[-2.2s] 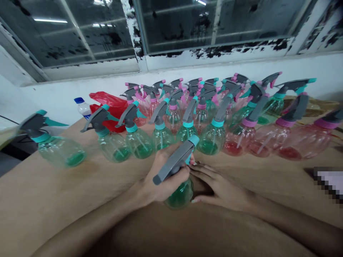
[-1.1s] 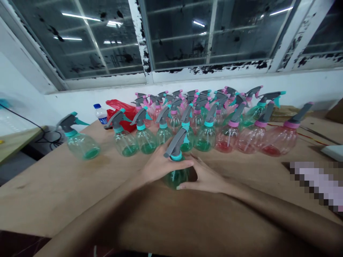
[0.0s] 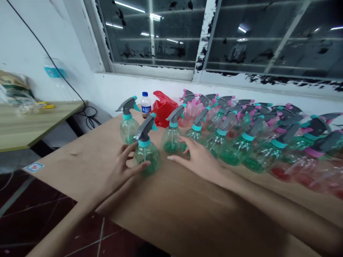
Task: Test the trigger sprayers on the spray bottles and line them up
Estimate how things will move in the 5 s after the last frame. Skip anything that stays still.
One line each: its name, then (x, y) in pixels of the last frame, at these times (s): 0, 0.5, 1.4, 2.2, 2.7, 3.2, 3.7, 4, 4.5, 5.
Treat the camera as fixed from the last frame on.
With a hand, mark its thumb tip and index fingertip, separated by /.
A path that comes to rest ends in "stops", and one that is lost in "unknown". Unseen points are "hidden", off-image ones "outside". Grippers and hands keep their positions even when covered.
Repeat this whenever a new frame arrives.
green spray bottle with grey trigger head: (146, 151) (146, 136) (151, 127) stops
green spray bottle with grey trigger head: (174, 133) (172, 133) (172, 142) (226, 167) (235, 183) (248, 183) (242, 171) stops
left hand: (148, 161)/(144, 146) (147, 144)/(142, 134) (154, 145)/(148, 129) (212, 182)/(211, 156) unknown
right hand: (172, 158)/(178, 135) (166, 137)/(179, 119) (167, 147)/(176, 135) (228, 177)/(236, 168) (243, 206)/(237, 171) (242, 215)/(232, 172) (254, 204)/(246, 174) stops

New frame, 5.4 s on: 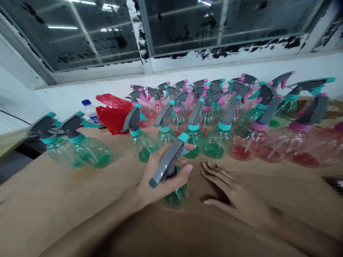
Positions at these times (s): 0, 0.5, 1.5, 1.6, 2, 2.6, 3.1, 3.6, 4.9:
left hand: (191, 165)/(193, 149) (191, 165)/(192, 149) (190, 168)/(191, 147) (190, 169)/(191, 147) (188, 168)/(191, 148) (178, 167)/(187, 158) (181, 164)/(188, 146) (182, 165)/(190, 147) (181, 166)/(185, 162)

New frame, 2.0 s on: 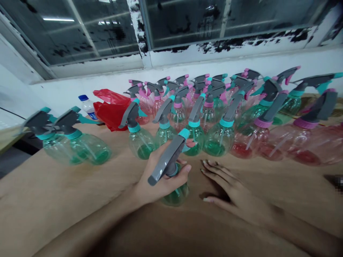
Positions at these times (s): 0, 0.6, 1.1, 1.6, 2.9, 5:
left hand: (188, 166)/(191, 146) (178, 165)/(187, 155) (181, 162)/(188, 143) (182, 162)/(190, 145) (181, 164)/(185, 159) (181, 160)/(184, 153)

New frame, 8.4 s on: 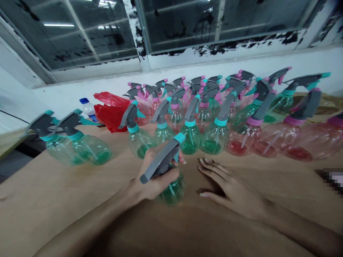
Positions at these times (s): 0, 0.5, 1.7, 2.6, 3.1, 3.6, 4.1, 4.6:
green spray bottle with grey trigger head: (169, 176) (171, 172) hidden (112, 145) (112, 141) stops
green spray bottle with grey trigger head: (138, 136) (138, 136) (138, 136) (137, 140) (136, 149) (133, 196) (151, 194) (170, 172)
left hand: (177, 166)/(184, 161) (181, 160)/(184, 152) unknown
right hand: (205, 195)/(199, 168) (205, 194)/(199, 168) (179, 195)/(176, 173) (129, 149)/(143, 131) (125, 160)/(143, 141) (115, 225)/(141, 176) (146, 231)/(165, 179) (204, 188)/(197, 172)

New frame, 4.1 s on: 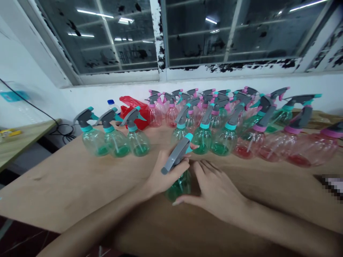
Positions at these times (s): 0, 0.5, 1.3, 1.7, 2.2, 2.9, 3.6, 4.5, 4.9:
green spray bottle with grey trigger head: (178, 173) (192, 160) stops
left hand: (190, 161)/(197, 145) (199, 149)/(212, 136) unknown
right hand: (174, 201)/(185, 167) (215, 181)/(208, 168) (212, 180)/(206, 166) stops

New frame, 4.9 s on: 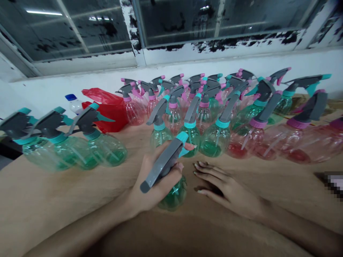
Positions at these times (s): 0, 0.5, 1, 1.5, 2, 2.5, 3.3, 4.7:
left hand: (180, 163)/(189, 150) (180, 164)/(189, 149) (182, 166)/(187, 155) (176, 169)/(183, 166) (183, 164)/(189, 152) (182, 165)/(191, 149) stops

